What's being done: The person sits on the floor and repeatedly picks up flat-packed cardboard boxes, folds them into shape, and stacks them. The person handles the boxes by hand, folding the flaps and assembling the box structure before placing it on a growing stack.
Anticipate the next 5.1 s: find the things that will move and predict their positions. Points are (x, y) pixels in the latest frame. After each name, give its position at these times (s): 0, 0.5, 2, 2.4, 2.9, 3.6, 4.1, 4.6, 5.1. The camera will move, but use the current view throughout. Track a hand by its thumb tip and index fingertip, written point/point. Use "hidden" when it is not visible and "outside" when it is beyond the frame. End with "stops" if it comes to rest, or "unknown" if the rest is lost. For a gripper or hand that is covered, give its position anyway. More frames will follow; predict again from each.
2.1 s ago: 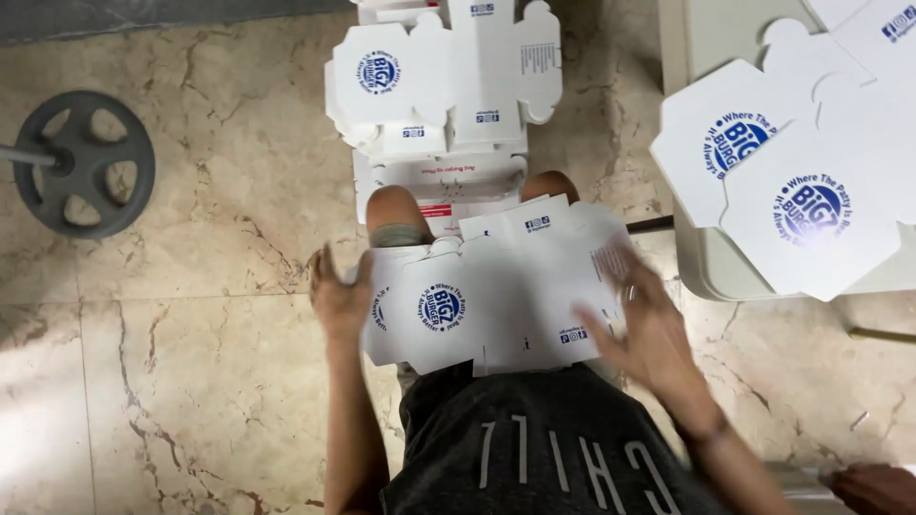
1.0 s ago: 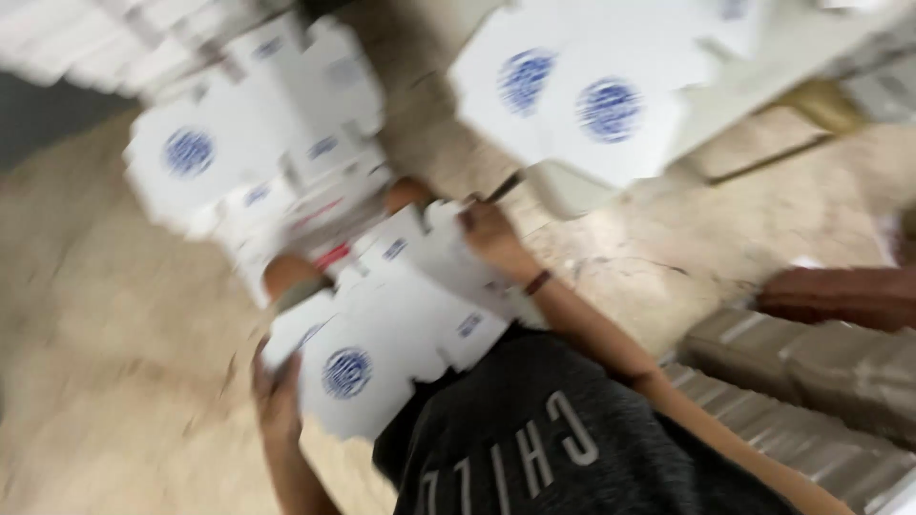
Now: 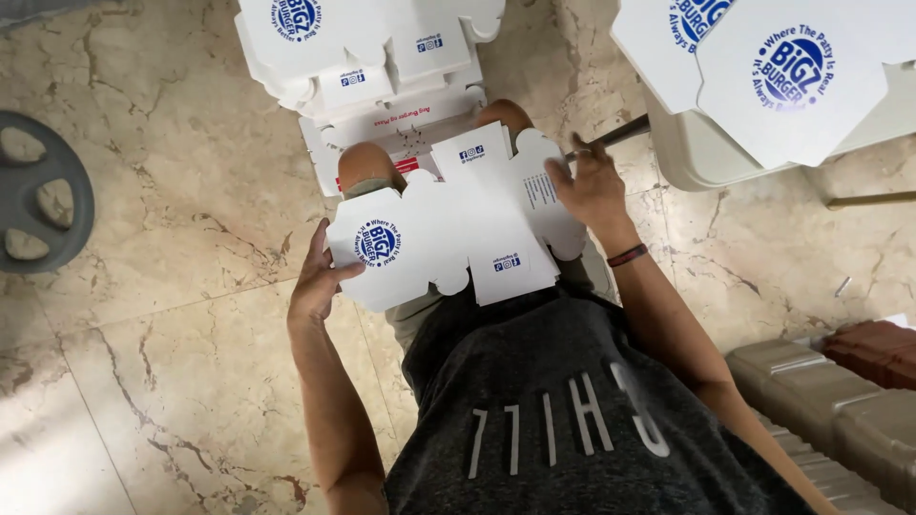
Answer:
stack of flat white burger boxes: (458, 225) (586, 155) outside outside outside outside (371, 9) stops
loose flat white burger boxes: (773, 43) (773, 43) (773, 43) (773, 43) (773, 43) (773, 43) (773, 43) outside outside
left hand: (362, 269)/(323, 222) (369, 193)/(297, 148) outside (233, 5)/outside (297, 81)/outside (308, 87)/(251, 20) (397, 59)/(364, 8) outside (704, 92)/(666, 29)
right hand: (548, 160)/(573, 142) outside outside outside outside outside (529, 195)/(528, 155) outside outside

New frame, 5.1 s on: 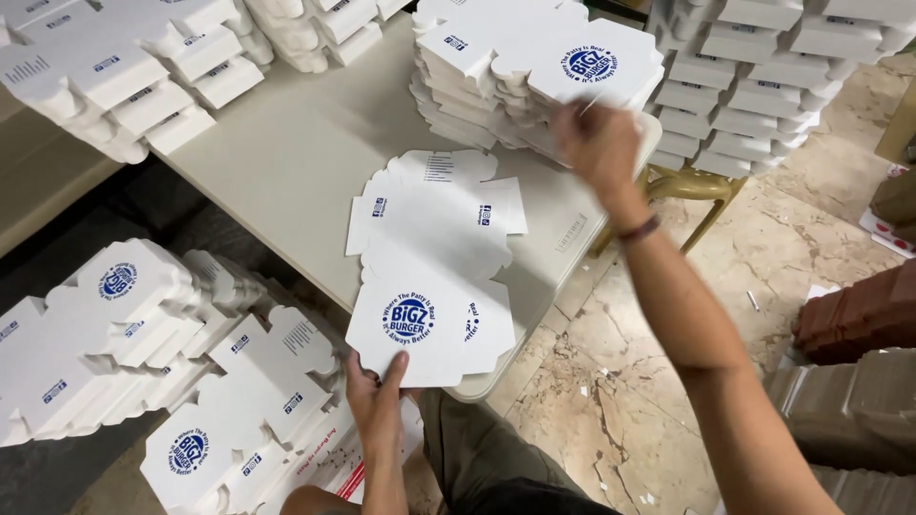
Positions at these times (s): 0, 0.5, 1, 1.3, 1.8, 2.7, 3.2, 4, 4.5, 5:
loose flat white burger boxes: (432, 265) (430, 279) (445, 286) (450, 274) (454, 306) stops
stack of flat white burger boxes: (541, 46) (529, 42) (534, 36) (496, 63) (388, 150) (418, 256) (419, 233) outside outside outside
left hand: (404, 355)/(371, 333) (428, 377)/(393, 353) (441, 379)/(407, 360) (485, 393)/(421, 371) (185, 271)/(267, 263) (310, 304)/(289, 249) (338, 270)/(294, 232) outside outside outside
right hand: (570, 102)/(562, 127) (595, 64)/(659, 45) (622, 24)/(638, 15) (564, 63)/(569, 60) (542, 109)/(529, 86) (549, 233)/(554, 197) (548, 198)/(558, 176) (298, 479)/(289, 464) outside/(325, 480) outside

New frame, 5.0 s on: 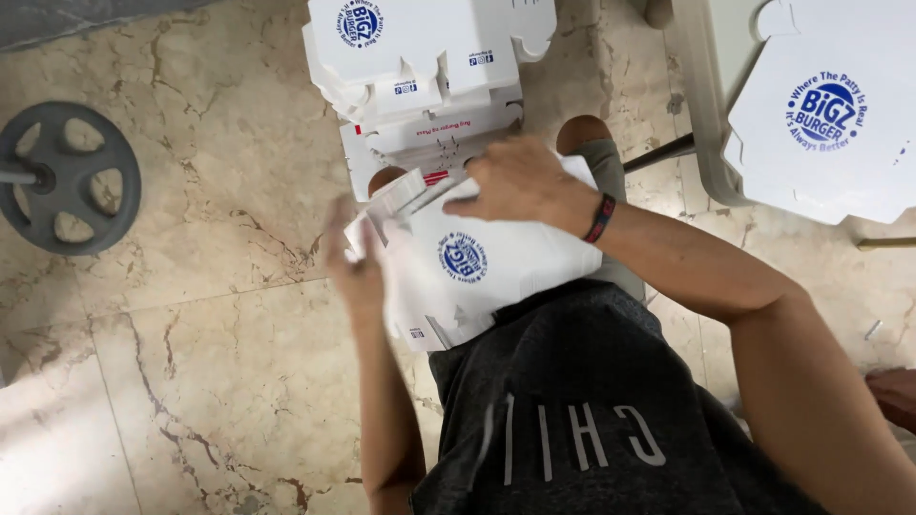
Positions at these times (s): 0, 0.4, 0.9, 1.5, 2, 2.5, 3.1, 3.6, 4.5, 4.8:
stack of flat white burger boxes: (465, 250) (478, 266) (458, 245) (469, 265) (473, 264) (485, 225) (480, 232) (490, 235) (490, 240) (485, 231)
left hand: (362, 216)/(345, 198) (446, 202)/(445, 246) (362, 176)/(395, 228) (342, 231)/(398, 263) (342, 231)/(397, 262) (356, 168)/(392, 227) (330, 191)/(385, 228) (349, 191)/(396, 233) (341, 197)/(395, 236) (353, 185)/(403, 233)
right hand: (444, 208)/(489, 201) (451, 254)/(490, 231) (572, 114)/(538, 186) (539, 254)/(526, 255) (537, 249)/(508, 223) (537, 204)/(529, 178) (529, 229)/(506, 186) (553, 216)/(529, 199) (538, 219)/(504, 176) (545, 221)/(519, 193)

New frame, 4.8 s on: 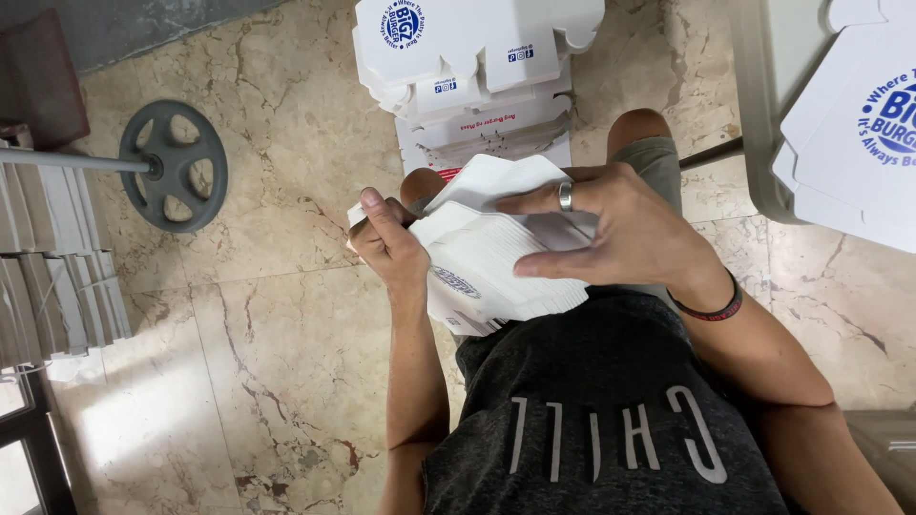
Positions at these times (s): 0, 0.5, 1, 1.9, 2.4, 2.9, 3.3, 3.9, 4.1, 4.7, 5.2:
stack of flat white burger boxes: (487, 246) (488, 248) (489, 248) (455, 253) stops
left hand: (365, 198)/(416, 241) (353, 205)/(408, 243) (357, 206)/(413, 245) (367, 205)/(397, 254) (357, 208)/(408, 244) (366, 206)/(401, 253) (359, 214)/(403, 255) (373, 204)/(404, 256) (365, 207)/(405, 255) (373, 200)/(410, 245) (373, 207)/(415, 253)
right hand: (539, 242)/(514, 214) (506, 275)/(490, 220) (513, 276)/(492, 220) (508, 283)/(481, 204) (491, 264)/(472, 207) (495, 288)/(473, 217) (498, 293)/(471, 217) (482, 290)/(463, 219) (488, 288)/(466, 222) (480, 225)/(526, 251) (488, 290)/(463, 229)

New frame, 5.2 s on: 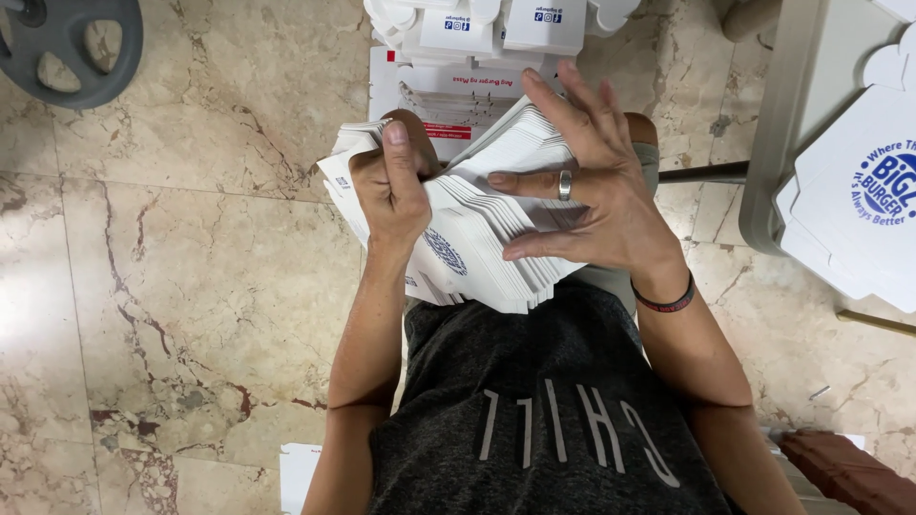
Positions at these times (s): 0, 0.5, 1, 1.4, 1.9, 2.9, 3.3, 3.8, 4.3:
left hand: (394, 132)/(419, 199) (392, 131)/(412, 200) (403, 121)/(422, 185) (396, 120)/(418, 189) (407, 120)/(422, 188) (406, 120)/(423, 191) (420, 119)/(431, 188) (408, 124)/(427, 192) (403, 123)/(419, 193)
right hand: (500, 257)/(492, 185) (497, 209)/(493, 151) (489, 268)/(480, 171) (493, 256)/(481, 180) (494, 190)/(467, 176) (487, 224)/(482, 180) (491, 268)/(480, 187) (487, 263)/(473, 196) (483, 260)/(467, 197)

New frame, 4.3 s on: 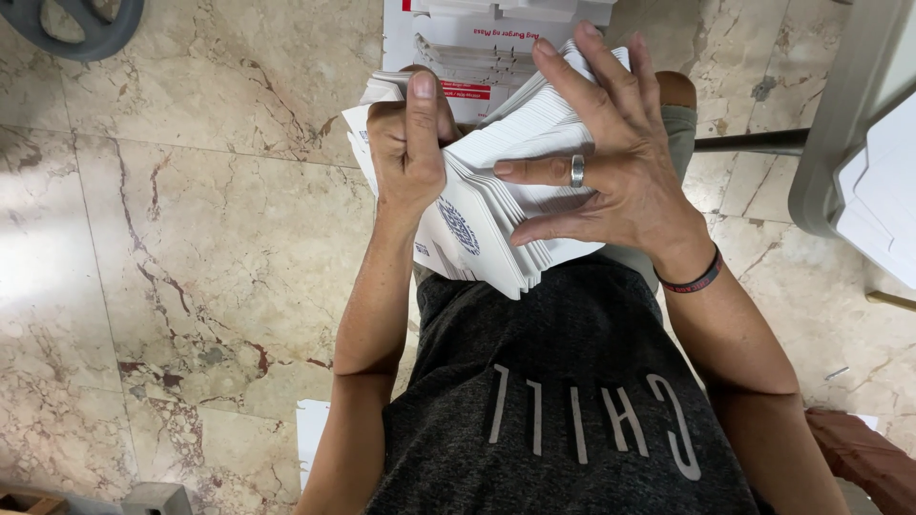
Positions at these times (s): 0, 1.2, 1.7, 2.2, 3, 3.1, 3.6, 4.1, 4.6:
stack of flat white burger boxes: (487, 175) (486, 170) (496, 168) (511, 185) (484, 182) (502, 172) (533, 192) (542, 192) (543, 176)
left hand: (423, 82)/(438, 162) (436, 77)/(446, 157) (438, 72)/(445, 153) (688, 82)/(643, 96) (414, 121)/(378, 94) (417, 125)/(394, 112) (434, 138)/(400, 111) (444, 162)/(412, 144) (408, 195)/(398, 156)
right hand: (506, 238)/(491, 168) (508, 240)/(498, 169) (509, 211)/(497, 169) (636, 191)/(625, 181) (839, 206)/(870, 199) outside (837, 304)/(821, 321) (639, 179)/(686, 142) (670, 209)/(706, 193)

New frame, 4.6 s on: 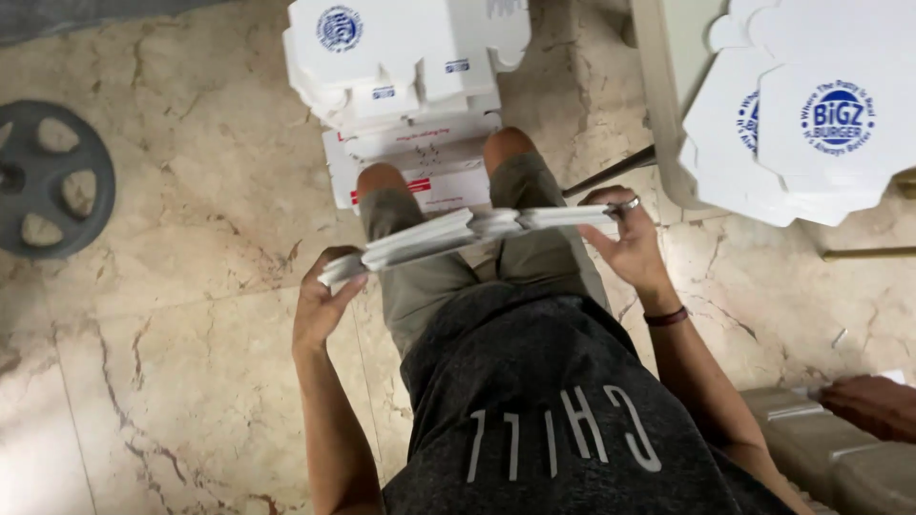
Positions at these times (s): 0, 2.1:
stack of flat white burger boxes: (472, 232) outside
left hand: (366, 281)/(350, 250) outside
right hand: (582, 228)/(601, 207) outside

